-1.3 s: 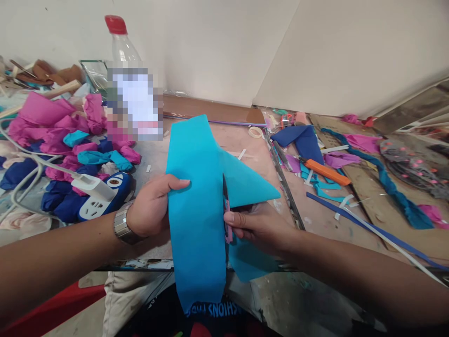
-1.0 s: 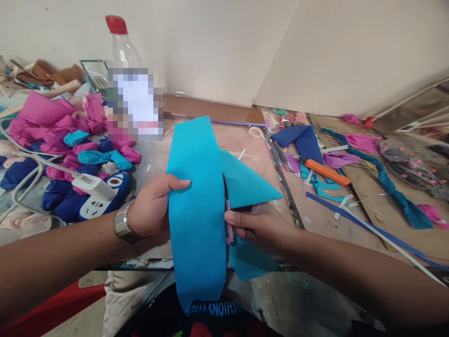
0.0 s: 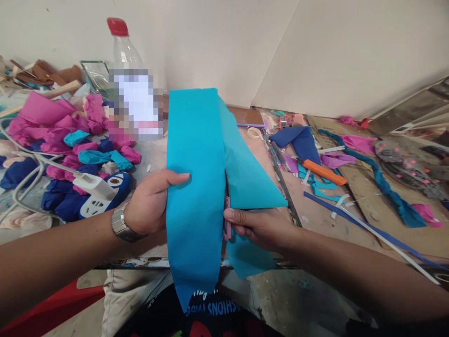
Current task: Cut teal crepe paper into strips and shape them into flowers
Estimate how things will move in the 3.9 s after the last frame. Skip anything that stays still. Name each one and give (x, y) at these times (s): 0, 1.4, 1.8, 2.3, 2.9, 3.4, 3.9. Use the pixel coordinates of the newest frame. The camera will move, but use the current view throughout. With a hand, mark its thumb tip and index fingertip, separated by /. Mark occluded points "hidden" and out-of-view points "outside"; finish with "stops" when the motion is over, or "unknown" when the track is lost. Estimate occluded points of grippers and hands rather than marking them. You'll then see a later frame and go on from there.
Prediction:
teal crepe paper strip: (196, 185) (183, 165) (181, 174) (175, 163) (171, 158) (170, 160) (172, 164)
teal crepe paper strip: (254, 198) (257, 161) (245, 159) (241, 153) (239, 148) (241, 138) (240, 132)
pink thread snips: (227, 208) (223, 177) (218, 172) (213, 169) (211, 165) (214, 157) (213, 151)
left hand: (193, 174)/(220, 171) (173, 111)/(193, 85) (167, 124)/(188, 116) (163, 116)/(184, 100) (154, 88)/(178, 77) (160, 19)/(184, 29) (166, 25)/(193, 41)
right hand: (221, 209)/(232, 227) (219, 183)/(213, 184) (216, 171)/(211, 177) (209, 168)/(205, 171) (206, 163)/(203, 168) (210, 162)/(208, 165) (207, 151)/(206, 156)

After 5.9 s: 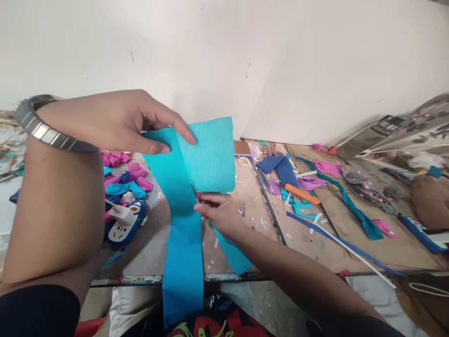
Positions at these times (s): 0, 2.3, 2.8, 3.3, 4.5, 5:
pink thread snips: (199, 199) (200, 197) (201, 196) (201, 194) (204, 190) (204, 188)
right hand: (192, 206)/(191, 196) (193, 205)/(193, 196) (193, 204)/(192, 195) (194, 203)/(193, 195) (195, 200)/(196, 188) (196, 197)/(197, 189)

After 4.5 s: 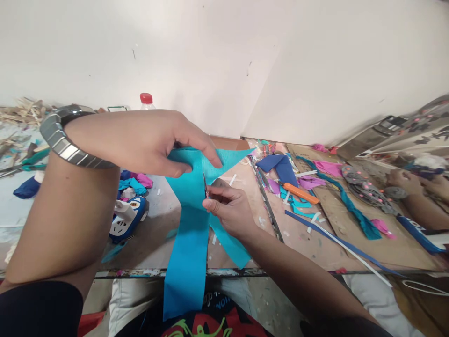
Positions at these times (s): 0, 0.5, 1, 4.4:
teal crepe paper strip: hidden hidden (221, 229) (222, 146)
pink thread snips: (207, 191) (208, 188) (210, 188) (226, 169)
right hand: (201, 202)/(201, 191) (202, 200)/(201, 191) (203, 199)/(203, 191) (195, 205)/(186, 172)

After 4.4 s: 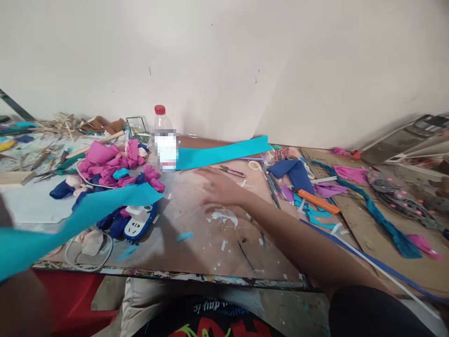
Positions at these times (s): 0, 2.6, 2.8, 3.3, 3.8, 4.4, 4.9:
right hand: (200, 205)/(193, 172) (239, 196)/(244, 198) (239, 196)/(243, 198) (238, 198)/(239, 198) (236, 198)/(237, 198) (233, 199)/(232, 198) (231, 199)/(229, 198)

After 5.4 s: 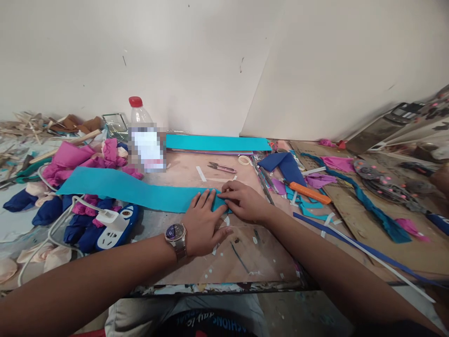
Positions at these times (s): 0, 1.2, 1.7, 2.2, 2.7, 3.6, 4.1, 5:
left hand: (232, 229)/(228, 207) (231, 228)/(224, 202) (231, 228)/(224, 200) (232, 228)/(225, 203) (232, 228)/(225, 203) (231, 228)/(224, 203) (231, 228)/(225, 205) (228, 226)/(219, 199)
right hand: (227, 201)/(215, 198) (235, 194)/(225, 198) (235, 200)/(220, 199) (236, 201)/(231, 205) (236, 202)/(225, 201) (236, 202)/(220, 200) (235, 200)/(221, 202) (238, 199)/(226, 205)

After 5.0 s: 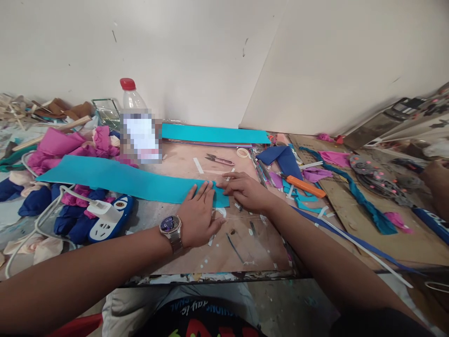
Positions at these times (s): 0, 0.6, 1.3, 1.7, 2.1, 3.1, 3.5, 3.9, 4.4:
right hand: (236, 191)/(224, 197) (234, 191)/(224, 195) (230, 192)/(215, 189) (232, 192)/(215, 189) (229, 189)/(216, 185) (233, 188)/(219, 184) (229, 192)/(217, 185) (229, 191)/(218, 187) (228, 191)/(224, 194)

